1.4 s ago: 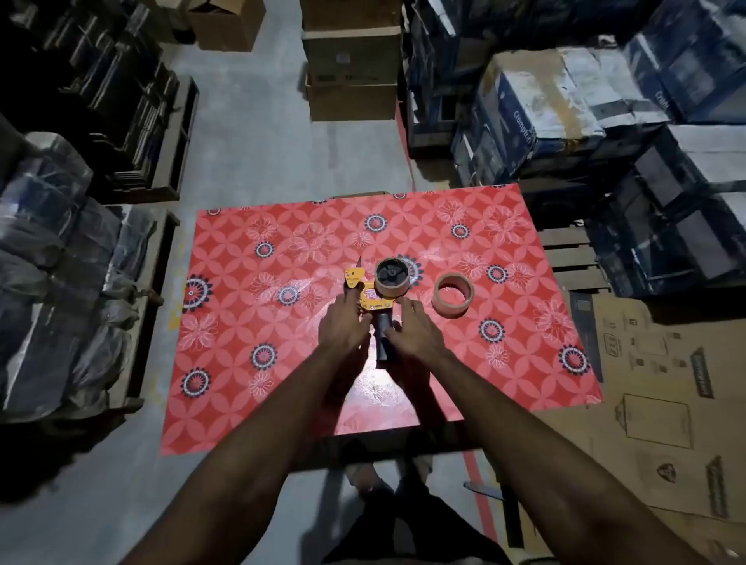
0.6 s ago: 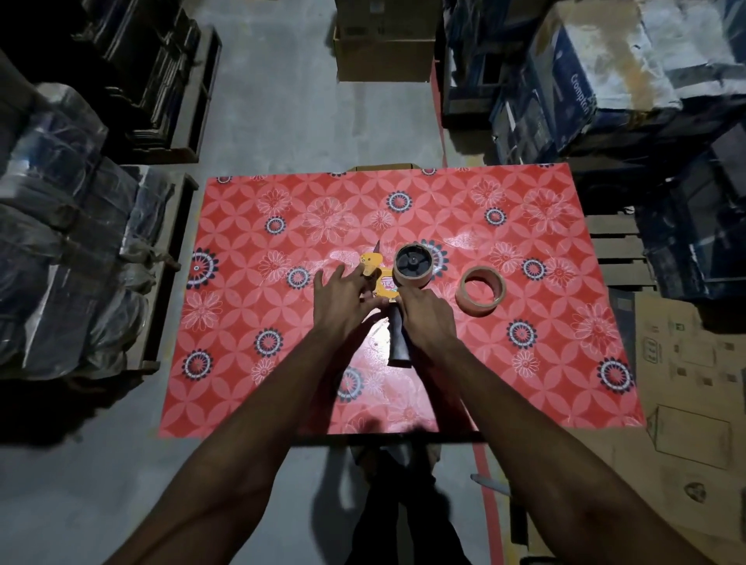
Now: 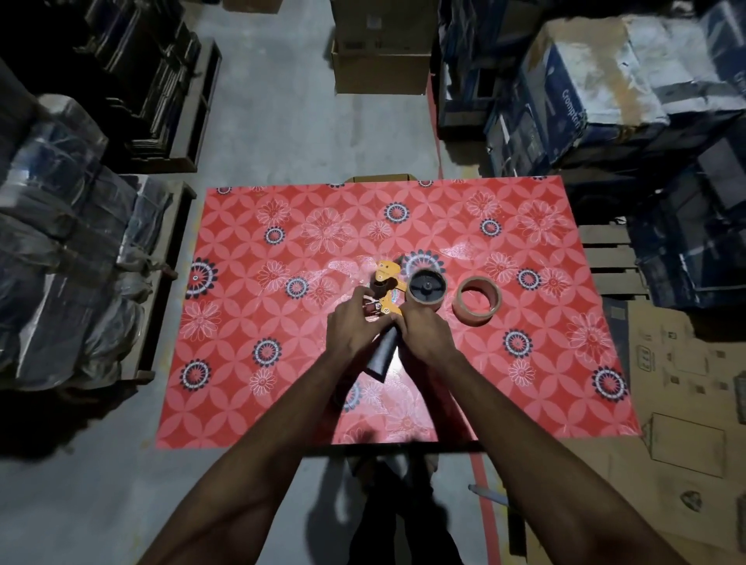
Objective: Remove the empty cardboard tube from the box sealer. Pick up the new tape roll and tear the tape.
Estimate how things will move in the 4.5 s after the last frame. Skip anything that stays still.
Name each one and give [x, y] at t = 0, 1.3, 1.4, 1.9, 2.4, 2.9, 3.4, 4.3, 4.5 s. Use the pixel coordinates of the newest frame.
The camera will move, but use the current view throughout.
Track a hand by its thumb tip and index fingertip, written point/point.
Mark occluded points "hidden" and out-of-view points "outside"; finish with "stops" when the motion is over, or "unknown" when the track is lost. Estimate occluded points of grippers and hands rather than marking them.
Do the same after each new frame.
yellow tape dispenser with black handle: [392, 306] [410, 318] [411, 316] [418, 320] [430, 335] [438, 338] [433, 337] [460, 375] [460, 375]
empty cardboard tape core: [427, 289] [423, 309] [423, 308] [428, 237] [519, 317] [541, 347] stops
roll of clear packing tape: [477, 301] [477, 301] [477, 301] [477, 301] [477, 301] [477, 301] [474, 298] [457, 305] [442, 330]
left hand: [397, 314]/[375, 298] [424, 349]/[395, 297] [423, 348]/[393, 298] [424, 350]/[390, 299] [423, 343]/[398, 285] [425, 331]/[406, 300] [417, 341]/[403, 309] [460, 346]/[430, 265] [459, 363]/[440, 292]
right hand: [397, 312]/[405, 317] [418, 320]/[414, 294] [418, 318]/[415, 295] [413, 250]/[415, 215] [500, 320]/[519, 291] [491, 336]/[531, 294] [463, 317]/[470, 275] [451, 328]/[477, 267] [447, 359]/[457, 293]

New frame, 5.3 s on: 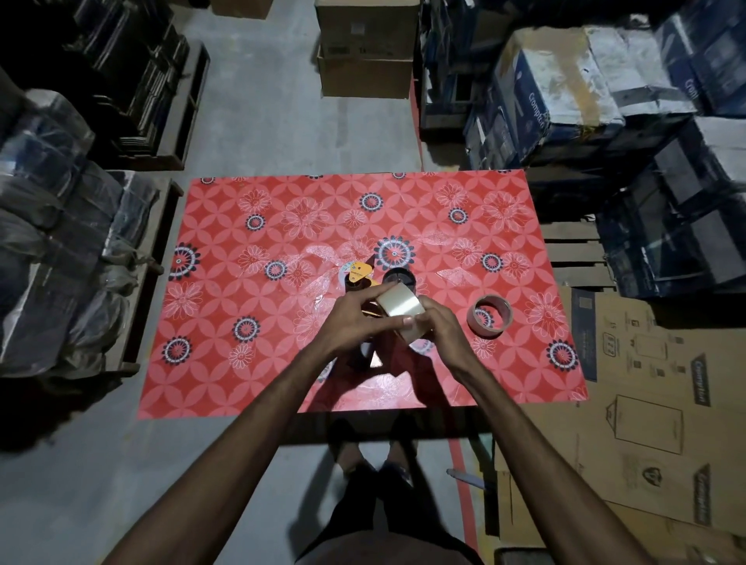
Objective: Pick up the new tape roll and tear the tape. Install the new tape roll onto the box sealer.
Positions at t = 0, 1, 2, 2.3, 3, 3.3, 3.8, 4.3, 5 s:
roll of clear packing tape: [403, 312] [407, 320] [402, 320] [402, 321] [404, 328] [404, 325] [420, 311] [404, 286] [395, 281]
left hand: [410, 320]/[397, 285] [396, 312]/[390, 294] [387, 297]/[386, 302] [384, 299]/[384, 304] [370, 296]/[372, 302] [366, 294]/[370, 300] [346, 289]/[350, 295] [336, 287]/[340, 287] [328, 295]/[331, 295]
right hand: [419, 310]/[404, 314] [422, 311]/[408, 321] [397, 319]/[411, 291] [394, 328]/[403, 288] [401, 345]/[405, 301] [398, 332]/[406, 303] [419, 334]/[408, 283] [410, 300]/[396, 258] [401, 296]/[377, 263]

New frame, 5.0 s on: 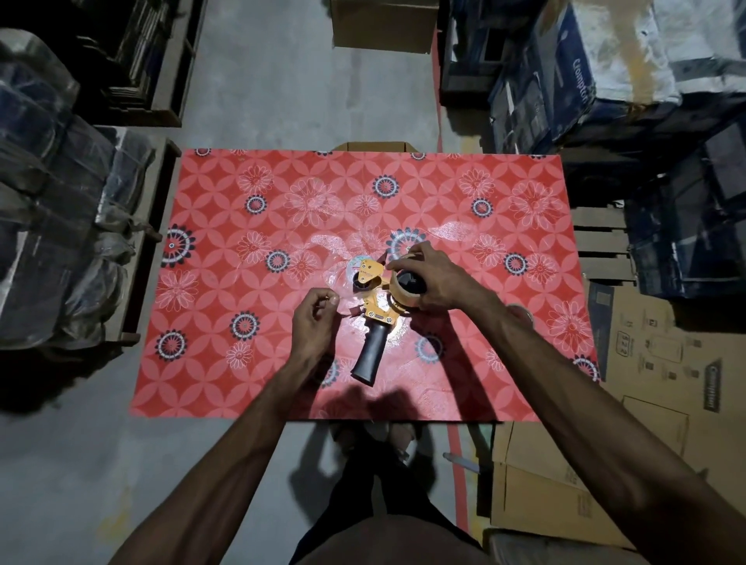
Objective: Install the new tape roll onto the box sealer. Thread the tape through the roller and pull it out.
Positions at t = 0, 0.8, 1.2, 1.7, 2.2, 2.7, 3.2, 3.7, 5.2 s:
yellow tape dispenser with black handle: [378, 308] [378, 308] [378, 308] [378, 308] [378, 308] [378, 308] [378, 308] [382, 314] [390, 344]
roll of clear packing tape: [409, 287] [410, 286] [410, 288] [408, 288] [406, 291] [407, 287] [409, 291] [405, 286] [402, 317]
left hand: [335, 299]/[337, 300] [334, 292]/[337, 291] [335, 294]/[339, 294] [337, 295]/[340, 297] [337, 305]/[340, 310] [335, 295]/[337, 298] [335, 302]/[338, 304] [334, 302]/[338, 303] [350, 315]/[348, 323]
right hand: [415, 304]/[390, 265] [418, 308]/[397, 263] [413, 306]/[397, 263] [413, 317]/[396, 265] [389, 298]/[396, 266] [388, 300]/[393, 270] [361, 342]/[399, 320] [379, 351]/[404, 310] [391, 354]/[412, 331]

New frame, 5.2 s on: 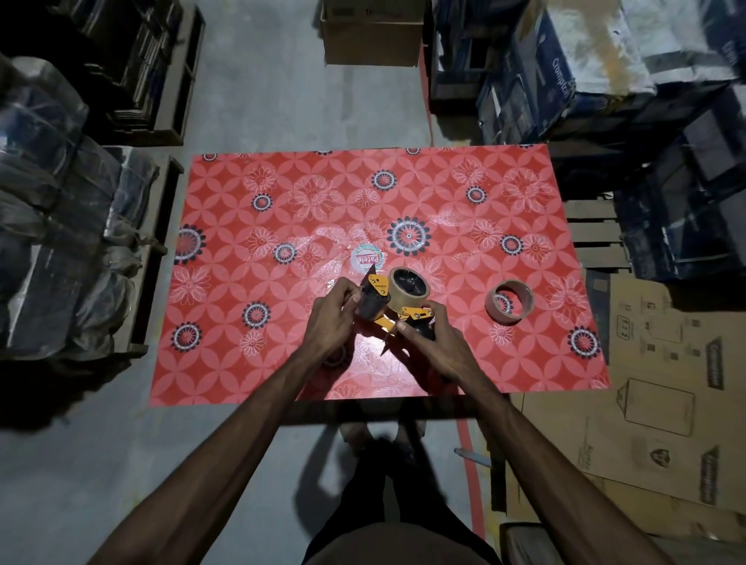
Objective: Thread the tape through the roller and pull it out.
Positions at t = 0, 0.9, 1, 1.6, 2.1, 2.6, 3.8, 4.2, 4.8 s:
yellow tape dispenser with black handle: [399, 313] [400, 320] [400, 320] [399, 319] [399, 317] [406, 308] [419, 323] [403, 299] [388, 292]
roll of clear packing tape: [408, 290] [409, 292] [409, 292] [410, 290] [406, 271] [418, 262] [425, 279] [408, 264] [391, 257]
left hand: [359, 291]/[357, 300] [361, 303]/[361, 314] [361, 304]/[360, 314] [338, 323]/[341, 326] [352, 295]/[368, 318] [373, 328]/[376, 327] [332, 310]/[333, 301] [346, 271]/[357, 269] [329, 265]/[335, 258]
right hand: [400, 324]/[418, 305] [400, 314]/[435, 314] [400, 316]/[433, 314] [405, 350]/[413, 328] [408, 343]/[418, 316] [412, 336]/[426, 308] [441, 351]/[443, 327] [426, 322]/[424, 302] [403, 313]/[404, 297]

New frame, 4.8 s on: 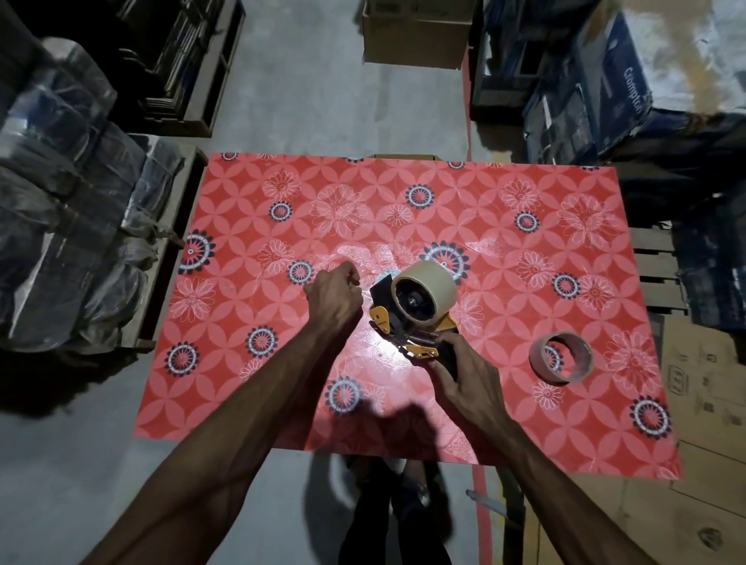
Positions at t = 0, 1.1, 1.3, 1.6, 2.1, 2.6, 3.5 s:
yellow tape dispenser with black handle: [415, 333] [405, 337] [406, 339] [431, 361] [443, 376] [423, 361] [472, 367]
roll of clear packing tape: [423, 294] [395, 306] [388, 314] [409, 334] [423, 348] [403, 332] [476, 325]
left hand: [349, 291]/[357, 284] [372, 362]/[376, 295] [372, 366]/[375, 295] [374, 365]/[375, 292] [374, 366]/[376, 293] [370, 374]/[383, 304] [373, 378]/[381, 301]
right hand: [431, 362]/[435, 342] [428, 365]/[419, 332] [425, 367]/[414, 334] [450, 395]/[438, 359] [473, 412]/[451, 364] [417, 395]/[425, 347] [501, 360]/[491, 342]

